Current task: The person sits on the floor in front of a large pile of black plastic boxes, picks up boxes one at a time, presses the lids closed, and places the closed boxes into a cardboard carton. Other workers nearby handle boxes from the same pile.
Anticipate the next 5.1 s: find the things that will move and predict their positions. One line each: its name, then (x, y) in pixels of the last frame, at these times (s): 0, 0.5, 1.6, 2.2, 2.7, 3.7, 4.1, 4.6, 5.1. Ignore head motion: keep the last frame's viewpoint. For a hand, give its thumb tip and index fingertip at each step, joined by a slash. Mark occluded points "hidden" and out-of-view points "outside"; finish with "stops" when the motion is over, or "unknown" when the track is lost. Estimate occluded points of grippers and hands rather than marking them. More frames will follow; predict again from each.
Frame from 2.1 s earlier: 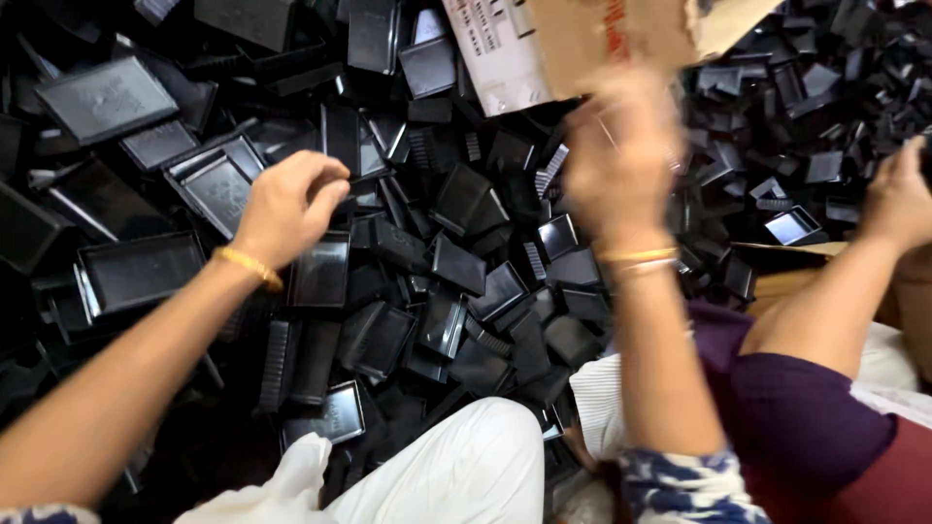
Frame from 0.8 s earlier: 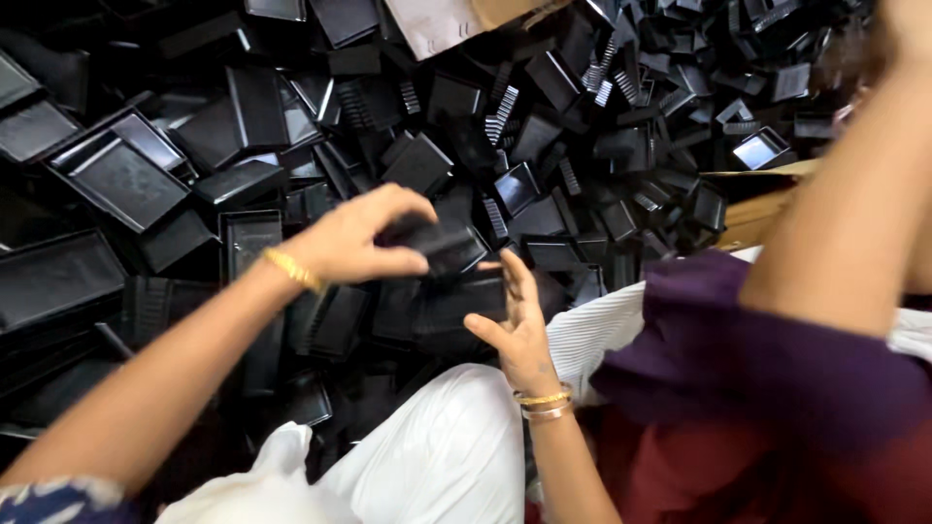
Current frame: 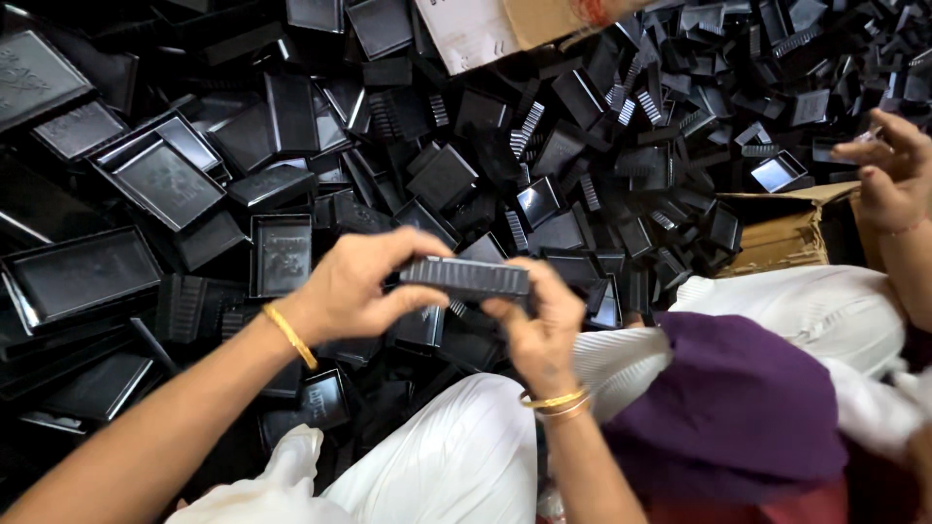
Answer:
black plastic box: hidden (436, 238) (410, 263) (439, 278) (453, 289) hidden hidden hidden hidden
black plastic box lid: (291, 112) (291, 112) (291, 112) (291, 112) (291, 112) (291, 112) (288, 142) (397, 238) (391, 254)
black plastic box base: (281, 253) (281, 253) (281, 253) (281, 253) (281, 253) (281, 253) (318, 260) (403, 256) (391, 277)
left hand: (438, 297)/(439, 247) (409, 237)/(429, 214) (420, 316)/(425, 194) (443, 328)/(437, 234) (454, 333)/(449, 258) (284, 95)/(290, 71) (314, 147)/(312, 129) (376, 282)/(380, 223) (389, 320)/(394, 261)
right hand: (495, 292)/(506, 261) (503, 136)/(523, 103) (420, 332)/(489, 221) (459, 314)/(549, 216) (509, 236)/(517, 207) (500, 61)/(564, 19) (348, 260)/(371, 221) (425, 267)/(439, 192) (411, 293)/(441, 194)

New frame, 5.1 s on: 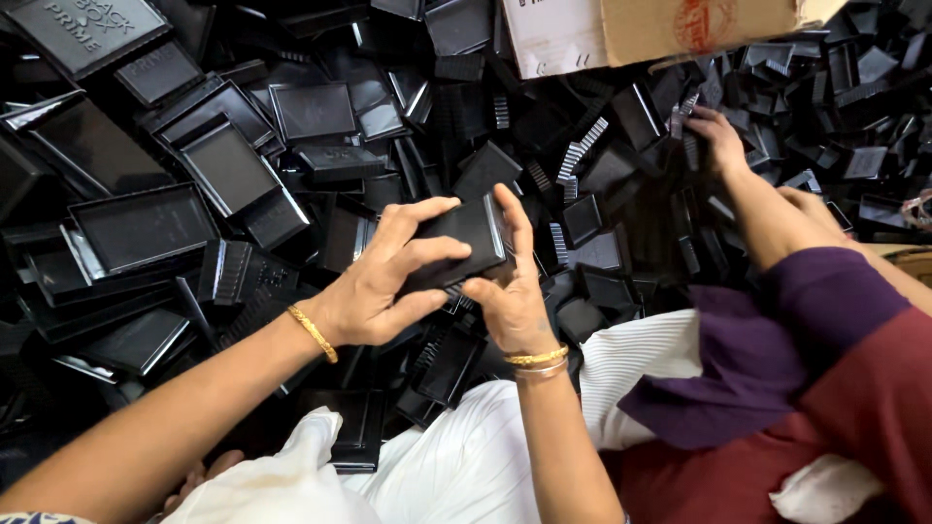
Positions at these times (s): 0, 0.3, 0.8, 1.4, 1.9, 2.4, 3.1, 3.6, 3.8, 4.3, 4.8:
black plastic box lid: (459, 240) (482, 228) hidden hidden hidden hidden hidden hidden hidden hidden hidden
black plastic box base: (469, 262) (484, 242) hidden hidden hidden hidden hidden hidden hidden hidden hidden
black plastic box lid: (313, 111) (313, 111) (307, 103) (303, 98) (318, 89) (406, 180) (445, 204) hidden hidden hidden hidden
black plastic box base: (338, 159) (338, 159) (338, 159) (338, 159) (357, 149) (424, 212) (447, 222) hidden hidden hidden hidden
black plastic box lid: hidden hidden hidden hidden hidden (346, 125) (346, 125) (346, 125) (366, 139) (372, 147) (446, 206)
black plastic box base: hidden hidden hidden hidden hidden hidden hidden (446, 253) (446, 253) (482, 226) (466, 227)
left hand: (441, 304)/(460, 247) (433, 258)/(435, 201) (374, 146)/(371, 99) (297, 117)/(315, 79) (321, 148)/(310, 85) (378, 240)/(394, 176) (419, 262)/(421, 186) (339, 86)/(341, 55) (360, 130)/(378, 115) (361, 148)/(367, 127) (444, 250)/(455, 193)
right hand: (469, 281)/(507, 190) (511, 240)/(527, 184) (660, 143)/(715, 107) (350, 198)/(336, 136) (349, 204)/(378, 158) (423, 245)/(459, 151) (459, 227)/(467, 169) (745, 10)/outside (536, 128)/(527, 100) (457, 264)/(487, 200) (461, 244)/(495, 174)

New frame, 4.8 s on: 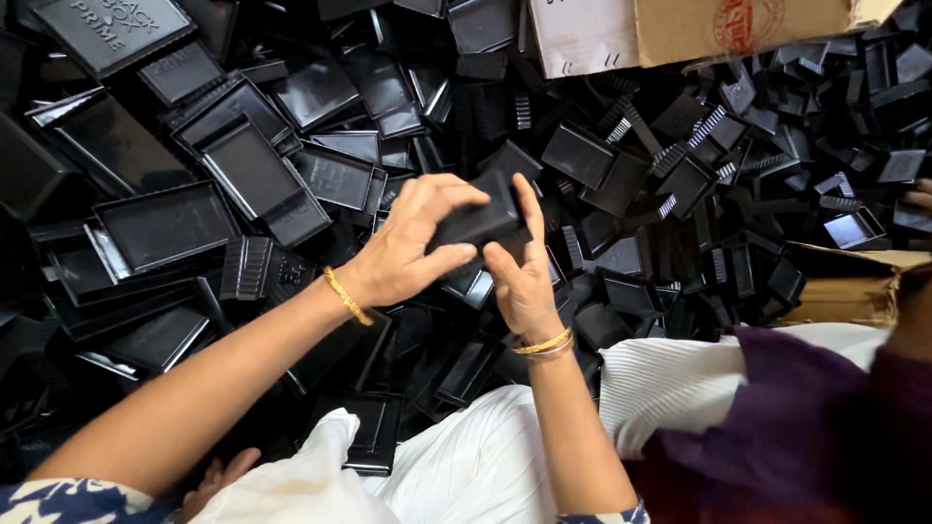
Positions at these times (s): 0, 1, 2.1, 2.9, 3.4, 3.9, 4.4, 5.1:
black plastic box lid: (393, 260) (393, 260) (413, 264) (476, 255) (478, 244) hidden hidden hidden
black plastic box base: hidden (465, 256) (463, 266) (484, 277) (480, 255) hidden hidden hidden
black plastic box lid: hidden hidden (401, 193) (401, 193) (401, 193) (414, 195) (432, 185) (476, 235)
black plastic box base: hidden hidden hidden hidden hidden (439, 265) (434, 273) (482, 264)
left hand: (468, 257)/(480, 200) (455, 204)/(473, 187) (396, 283)/(406, 262) (465, 294)/(486, 240) (462, 276)/(472, 225) (434, 182)/(445, 152) (413, 186)/(426, 168) (448, 281)/(474, 231)
right hand: (485, 251)/(518, 181) (786, 66)/(833, 7) (438, 286)/(468, 281) (498, 295)/(554, 214) (506, 275)/(529, 218) (740, 57)/(792, 2) (452, 300)/(453, 270) (500, 270)/(514, 196)

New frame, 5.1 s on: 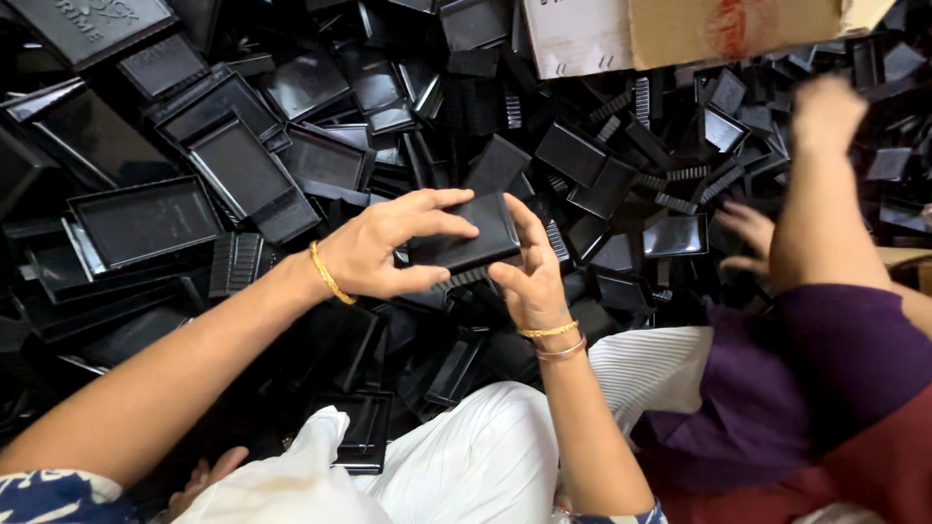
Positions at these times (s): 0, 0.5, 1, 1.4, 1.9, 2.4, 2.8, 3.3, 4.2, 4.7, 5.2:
black plastic box lid: (466, 233) (485, 234) hidden hidden hidden hidden hidden hidden hidden hidden hidden
black plastic box base: (472, 262) (488, 253) hidden hidden hidden hidden hidden hidden hidden hidden hidden
black plastic box lid: (303, 83) (303, 83) (297, 87) (294, 89) (318, 88) (437, 238) (446, 242) (469, 216) (501, 206) hidden hidden
black plastic box base: (497, 166) (497, 166) (497, 166) (491, 165) (467, 214) (475, 242) (486, 247) (509, 230) (506, 218) hidden hidden
left hand: (437, 279)/(464, 228) (452, 299)/(477, 227) (407, 87)/(419, 42) (365, 143)/(362, 98) (362, 119)/(345, 109) (409, 275)/(442, 227) (455, 288)/(506, 195) (473, 282)/(485, 197) (433, 220)/(435, 159) (329, 94)/(321, 73) (336, 125)/(321, 76)
right hand: (490, 268)/(505, 194) (513, 251)/(542, 185) (797, 48)/(853, 2) (464, 179)/(508, 130) (443, 228)/(463, 195) (462, 286)/(505, 198) (467, 290)/(520, 200) (497, 279)/(563, 189) (579, 211)/(580, 191) (429, 226)/(457, 175) (474, 288)/(459, 257)

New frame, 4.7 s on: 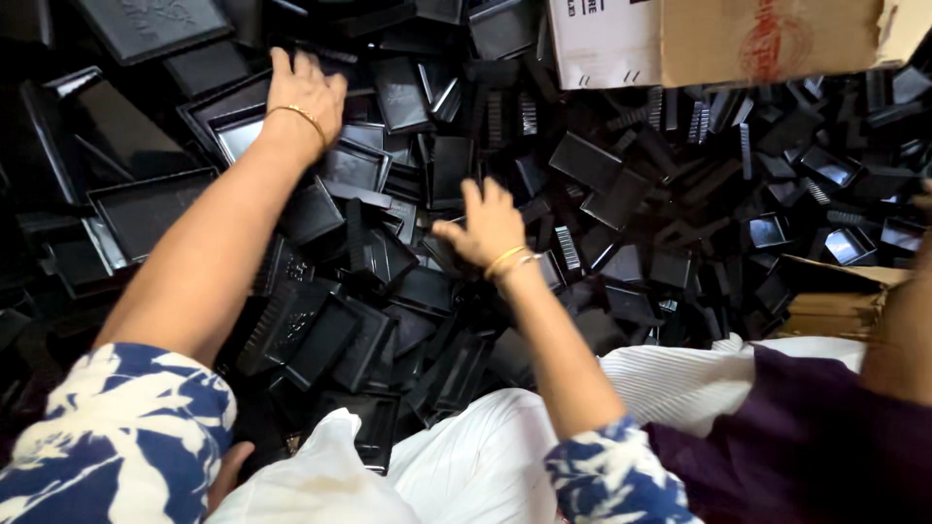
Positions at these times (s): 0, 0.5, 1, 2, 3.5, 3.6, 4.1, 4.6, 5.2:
black plastic box lid: (332, 76) (327, 83) (423, 147) (577, 155) hidden hidden hidden hidden hidden
black plastic box base: hidden (469, 253) (465, 245) (581, 168) hidden hidden hidden hidden hidden
black plastic box lid: hidden hidden hidden hidden (307, 102) (270, 90) (337, 151) (456, 210) (481, 215)
black plastic box base: hidden hidden hidden hidden (438, 192) (449, 186) (452, 223) (474, 235) (484, 227)
left hand: (343, 89)/(335, 68) (349, 121)/(335, 71) (408, 183)/(412, 133) (438, 195)/(443, 133) (280, 100)/(295, 74) (258, 135)/(286, 92) (333, 199)/(344, 132) (449, 271)/(472, 205) (440, 244)/(446, 186)
right hand: (439, 227)/(469, 176) (481, 291)/(466, 259) (478, 282)/(508, 219) (645, 208)/(654, 173) (409, 212)/(446, 198) (420, 209)/(458, 189) (462, 242)/(498, 177) (471, 268)/(513, 173) (502, 229)/(523, 177)

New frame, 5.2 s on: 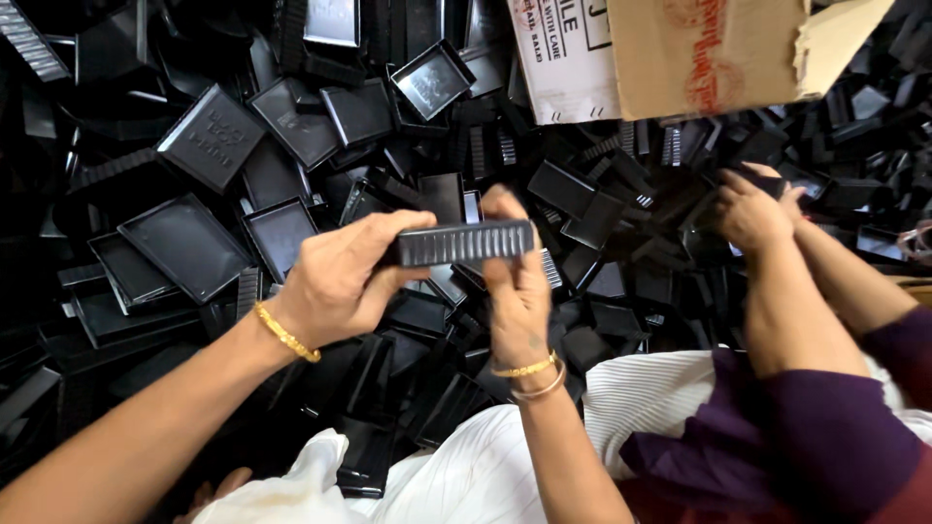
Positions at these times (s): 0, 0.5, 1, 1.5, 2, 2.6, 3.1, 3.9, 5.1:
black plastic box lid: (358, 112) (360, 108) (386, 151) (461, 270) (704, 168) hidden hidden hidden hidden
black plastic box base: hidden (380, 217) (402, 224) (464, 293) (718, 186) hidden hidden hidden hidden
black plastic box lid: hidden hidden hidden (336, 117) (336, 117) (336, 117) (342, 125) (482, 330) (514, 292)
black plastic box base: hidden hidden hidden hidden (518, 289) (486, 262) (477, 260) (531, 314) (522, 317)
left hand: (424, 268)/(427, 212) (359, 123)/(355, 86) (373, 200)/(371, 153) (431, 331)/(462, 263) (407, 271)/(387, 186) (285, 132)/(276, 109) (352, 160)/(331, 112) (458, 379)/(490, 321) (446, 328)/(471, 277)
right hand: (484, 251)/(503, 201) (504, 134)/(536, 80) (418, 236)/(442, 212) (499, 309)/(538, 229) (663, 199)/(741, 145) (435, 312)/(460, 269) (464, 288)/(481, 259) (467, 356)/(528, 241) (501, 331)/(552, 232)

